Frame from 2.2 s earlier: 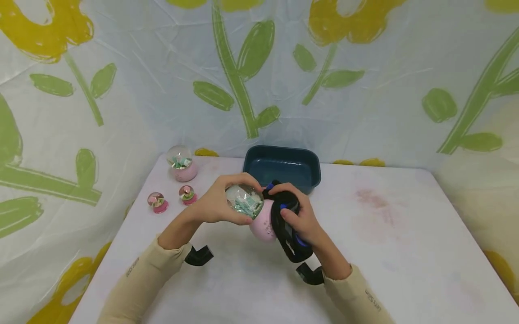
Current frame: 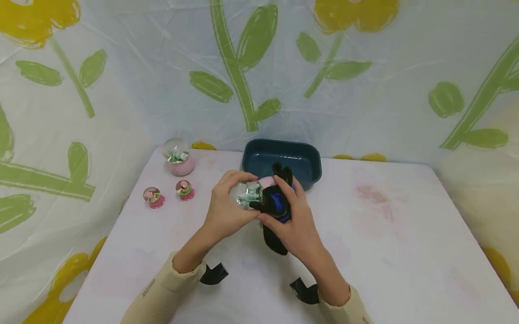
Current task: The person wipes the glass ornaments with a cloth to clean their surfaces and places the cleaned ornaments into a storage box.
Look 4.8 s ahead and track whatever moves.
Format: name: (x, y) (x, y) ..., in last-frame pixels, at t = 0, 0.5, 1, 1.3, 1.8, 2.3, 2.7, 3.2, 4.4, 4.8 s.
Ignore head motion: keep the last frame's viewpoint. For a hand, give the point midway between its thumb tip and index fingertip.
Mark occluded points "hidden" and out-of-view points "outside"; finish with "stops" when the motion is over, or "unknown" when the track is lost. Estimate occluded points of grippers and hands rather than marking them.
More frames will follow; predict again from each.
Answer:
large snow globe with pale pink base: (255, 193) (258, 194) (256, 202) (265, 205) (271, 196) (262, 191) (260, 197) (257, 196) (258, 194) (262, 200)
blue and black cloth: (277, 207) (281, 206) (285, 215) (296, 224) (293, 216) (287, 209) (283, 210) (283, 209) (293, 206) (299, 216)
left hand: (269, 194) (270, 196) (275, 204) (273, 198) (275, 191) (273, 190) (276, 200) (274, 198) (270, 192) (266, 191)
right hand: (275, 196) (278, 207) (282, 196) (299, 190) (321, 193) (294, 207) (285, 193) (290, 183) (295, 187) (300, 182)

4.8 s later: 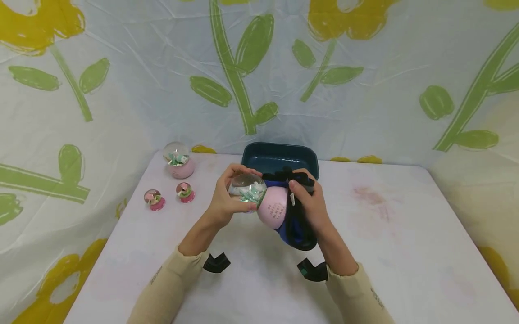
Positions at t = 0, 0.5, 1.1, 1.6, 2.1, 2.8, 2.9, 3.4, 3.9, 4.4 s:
large snow globe with pale pink base: (259, 198) (265, 186) (264, 187) (261, 166) (260, 162) (265, 151) (266, 152) (266, 152) (262, 153) (260, 154)
blue and black cloth: (296, 213) (285, 208) (301, 194) (327, 201) (330, 207) (334, 209) (333, 209) (335, 212) (334, 211) (330, 208)
left hand: (263, 189) (264, 182) (267, 182) (267, 155) (265, 148) (280, 140) (281, 140) (282, 142) (277, 143) (275, 144)
right hand: (297, 181) (311, 182) (321, 177) (352, 182) (355, 188) (358, 190) (359, 190) (360, 191) (358, 191) (353, 188)

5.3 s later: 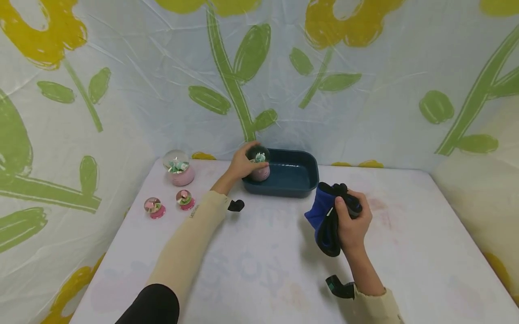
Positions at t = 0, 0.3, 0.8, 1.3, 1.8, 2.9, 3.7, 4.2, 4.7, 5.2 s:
blue and black cloth: (328, 216) (327, 216) (322, 217) (312, 217) (300, 218) (294, 218) (294, 219) (299, 219) (299, 213) (288, 221)
small snow globe with bright pink base: (185, 200) (185, 200) (185, 200) (185, 200) (185, 200) (184, 198) (203, 183) (237, 183) (269, 197) (274, 207)
left hand: (273, 154) (272, 152) (241, 154) (206, 177) (199, 189) (197, 199) (216, 185) (247, 185) (277, 199) (288, 209)
right hand: (350, 196) (349, 196) (343, 195) (332, 194) (320, 197) (310, 200) (307, 198) (315, 198) (320, 194) (301, 200)

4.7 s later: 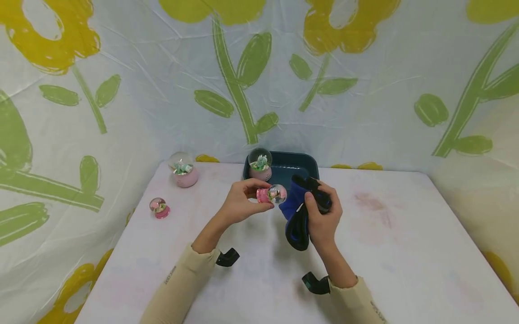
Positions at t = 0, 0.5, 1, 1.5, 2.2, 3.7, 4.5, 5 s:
blue and black cloth: (300, 210) (290, 216) (293, 214) (290, 220) (282, 220) (277, 223) (273, 225) (273, 229)
small snow globe with bright pink base: (272, 194) (276, 204) (284, 201) (280, 207) (272, 209) (264, 217) stops
left hand: (279, 197) (290, 206) (292, 205) (290, 209) (284, 212) (280, 219) stops
right hand: (320, 191) (303, 196) (311, 192) (299, 203) (291, 204) (282, 214) (280, 209) (280, 214)

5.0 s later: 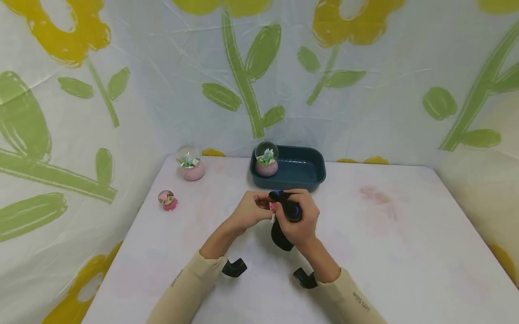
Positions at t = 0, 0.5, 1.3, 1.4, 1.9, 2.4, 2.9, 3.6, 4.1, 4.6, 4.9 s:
blue and black cloth: (284, 218) (287, 211) (277, 210) (279, 211) (282, 208) (282, 214) (282, 210) (293, 207) (297, 209) (290, 213) (283, 215)
left hand: (285, 210) (287, 206) (282, 205) (282, 204) (284, 203) (284, 210) (286, 207) (286, 201) stops
right hand: (291, 203) (299, 186) (284, 201) (288, 195) (299, 183) (290, 193) (300, 196) (310, 185) (318, 185) (310, 189) (297, 200)

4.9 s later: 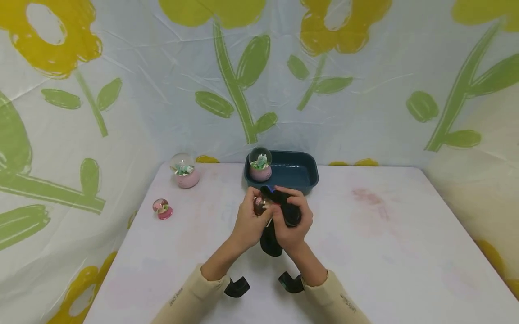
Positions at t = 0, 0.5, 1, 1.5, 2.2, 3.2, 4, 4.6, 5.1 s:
right hand: (291, 203) (294, 199) (295, 205) (295, 193) (298, 202) (295, 207) (295, 196) stops

